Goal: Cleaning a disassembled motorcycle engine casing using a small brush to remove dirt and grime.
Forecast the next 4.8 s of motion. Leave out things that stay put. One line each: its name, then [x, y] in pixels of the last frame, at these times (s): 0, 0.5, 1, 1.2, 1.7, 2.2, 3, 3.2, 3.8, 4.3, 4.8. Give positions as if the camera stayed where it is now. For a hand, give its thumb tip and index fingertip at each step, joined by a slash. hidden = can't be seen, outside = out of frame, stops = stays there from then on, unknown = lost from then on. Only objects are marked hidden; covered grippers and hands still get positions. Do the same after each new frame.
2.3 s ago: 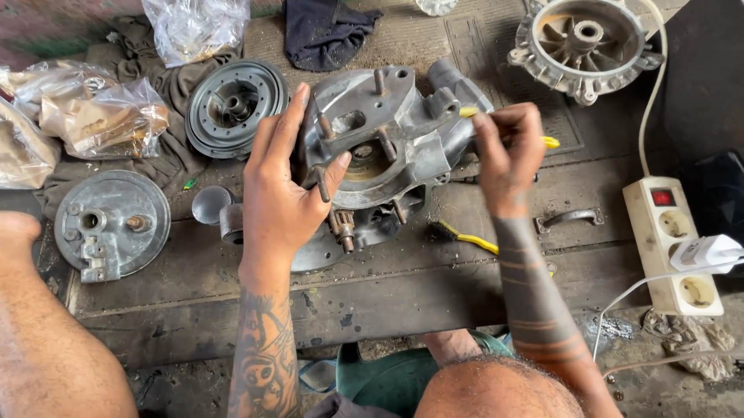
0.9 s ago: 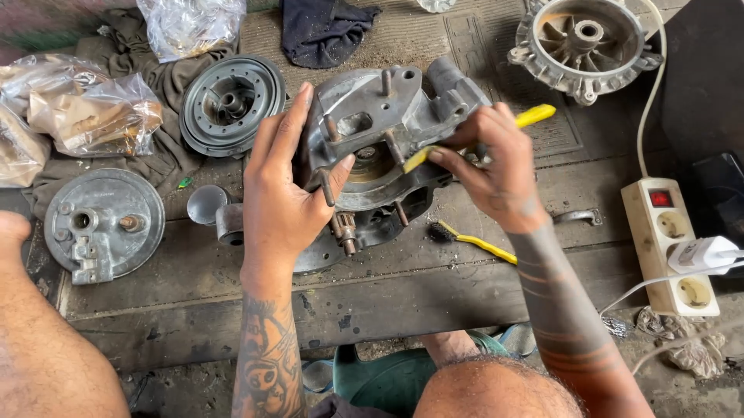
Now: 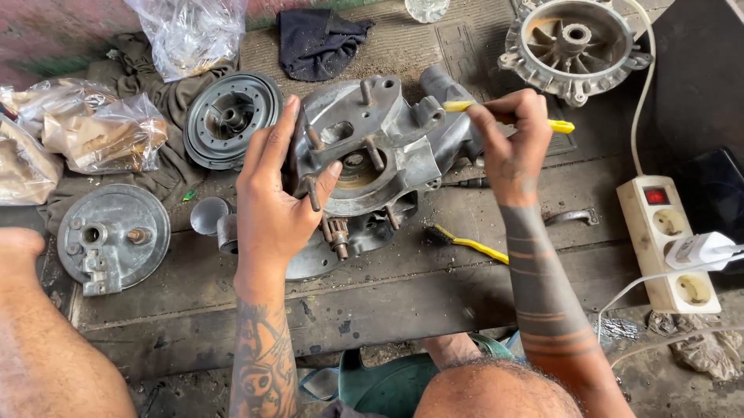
grey metal engine casing: [364, 166] [359, 168] [354, 162] [347, 158] [346, 161] [348, 158] [353, 157] [354, 155] [358, 154] [351, 157] [348, 154]
small yellow-handled brush: [508, 116] [505, 117] [475, 118] [512, 100] [479, 115] [459, 125] [466, 129] [518, 97] [493, 114] [468, 122] [479, 112]
left hand: [336, 167]/[296, 100] [331, 160]/[285, 94] [320, 151]/[271, 77] [313, 151]/[265, 77] [315, 148]/[265, 77] [324, 153]/[276, 88] [335, 154]/[288, 89] [329, 162]/[289, 92] [334, 161]/[292, 87] [325, 156]/[283, 87] [320, 157]/[281, 88]
right hand: [461, 113]/[482, 117] [458, 116]/[477, 114] [425, 127]/[440, 125] [456, 97]/[470, 99] [436, 113]/[451, 110] [417, 130]/[435, 127] [426, 137]/[450, 130] [465, 101]/[491, 102] [445, 129]/[468, 121] [426, 135]/[448, 125] [433, 118]/[451, 117]

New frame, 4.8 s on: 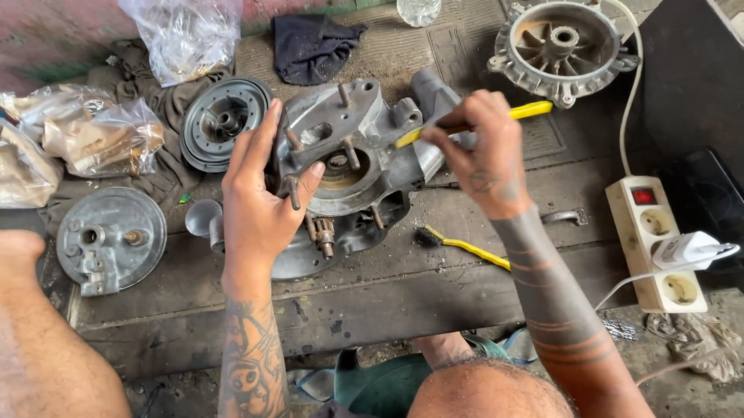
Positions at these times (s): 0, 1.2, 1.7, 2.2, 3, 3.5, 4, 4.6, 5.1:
small yellow-handled brush: [473, 123] [462, 137] [482, 171] [461, 184] [457, 194] [480, 185] [500, 124] [490, 118] [455, 138]
left hand: [318, 169]/[280, 103] [323, 172]/[281, 105] [324, 172]/[282, 104] [334, 180]/[293, 110] [337, 183]/[294, 112] [342, 183]/[302, 112] [335, 177]/[294, 111] [321, 174]/[278, 106] [319, 171]/[276, 104]
right hand: [428, 129]/[446, 128] [416, 147]/[441, 142] [472, 184]/[461, 149] [420, 192]/[414, 154] [406, 198]/[412, 159] [479, 178]/[462, 168] [449, 136]/[464, 132] [438, 128]/[460, 126] [416, 140]/[439, 138]

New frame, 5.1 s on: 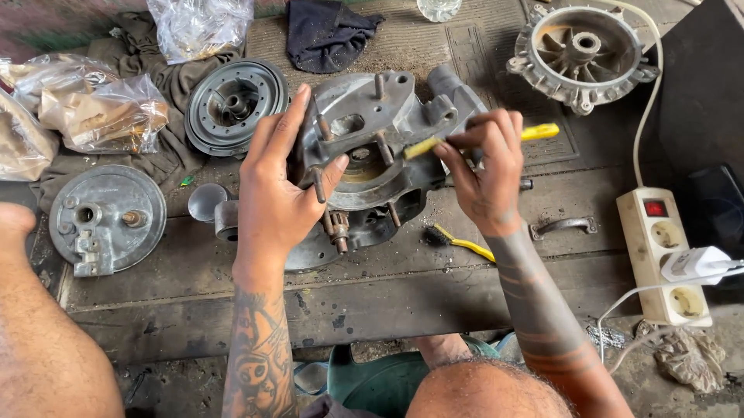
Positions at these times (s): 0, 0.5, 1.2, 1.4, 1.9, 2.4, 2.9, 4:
grey metal engine casing: [367, 158] [367, 160] [369, 160] [372, 162] [387, 166] stops
small yellow-handled brush: [481, 138] [524, 120] [484, 132] [520, 131] [510, 147] [536, 144] [543, 131] [541, 141]
left hand: [345, 161]/[308, 89] [343, 162]/[307, 89] [345, 161]/[309, 89] [348, 163]/[312, 91] [365, 179]/[334, 103] stops
right hand: [441, 138]/[464, 137] [478, 111]/[497, 122] [441, 130]/[465, 137] [482, 125]/[499, 127] [457, 158]/[483, 155] [477, 147]/[501, 148] [491, 134]/[512, 137] [486, 147]/[504, 146]

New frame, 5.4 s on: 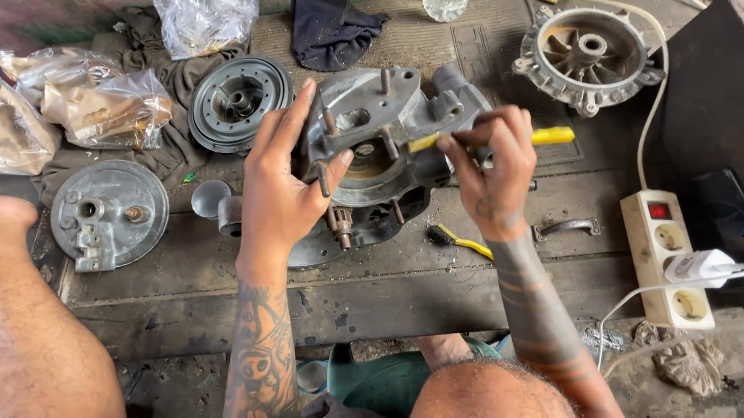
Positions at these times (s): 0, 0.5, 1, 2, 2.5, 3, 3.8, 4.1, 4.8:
small yellow-handled brush: [492, 138] [527, 130] [530, 128] [519, 125] [516, 137] [493, 144] [549, 129] [507, 141] [500, 135]
right hand: [445, 138]/[468, 139] [477, 119]/[498, 127] [495, 123]/[516, 126] [464, 124]/[489, 127] [465, 132]/[489, 137] [450, 141]/[472, 139] [505, 119]/[526, 125] [463, 130]/[485, 137] [456, 133]/[482, 139]

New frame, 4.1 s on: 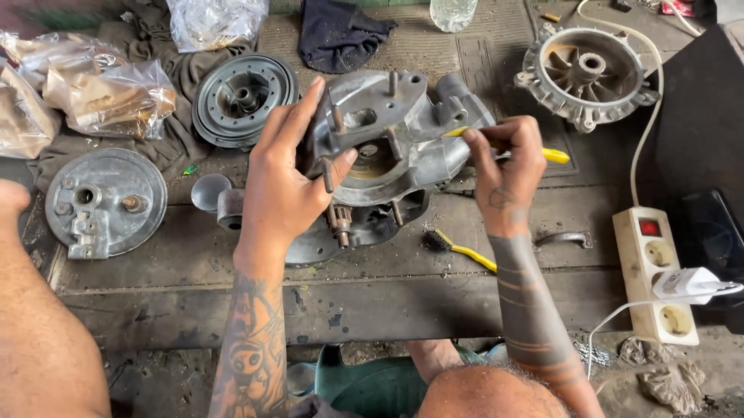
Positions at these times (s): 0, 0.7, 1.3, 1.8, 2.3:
small yellow-handled brush: [507, 143] [500, 136] [524, 135] [508, 182] [492, 203]
left hand: [352, 155]/[322, 79] [351, 158]/[322, 82] [352, 158]/[324, 79] [368, 172]/[344, 93] [366, 170]/[340, 92]
right hand: [464, 129]/[485, 137] [457, 132]/[482, 139] [485, 125]/[503, 129] [459, 179]/[481, 180] [471, 200]/[484, 197]

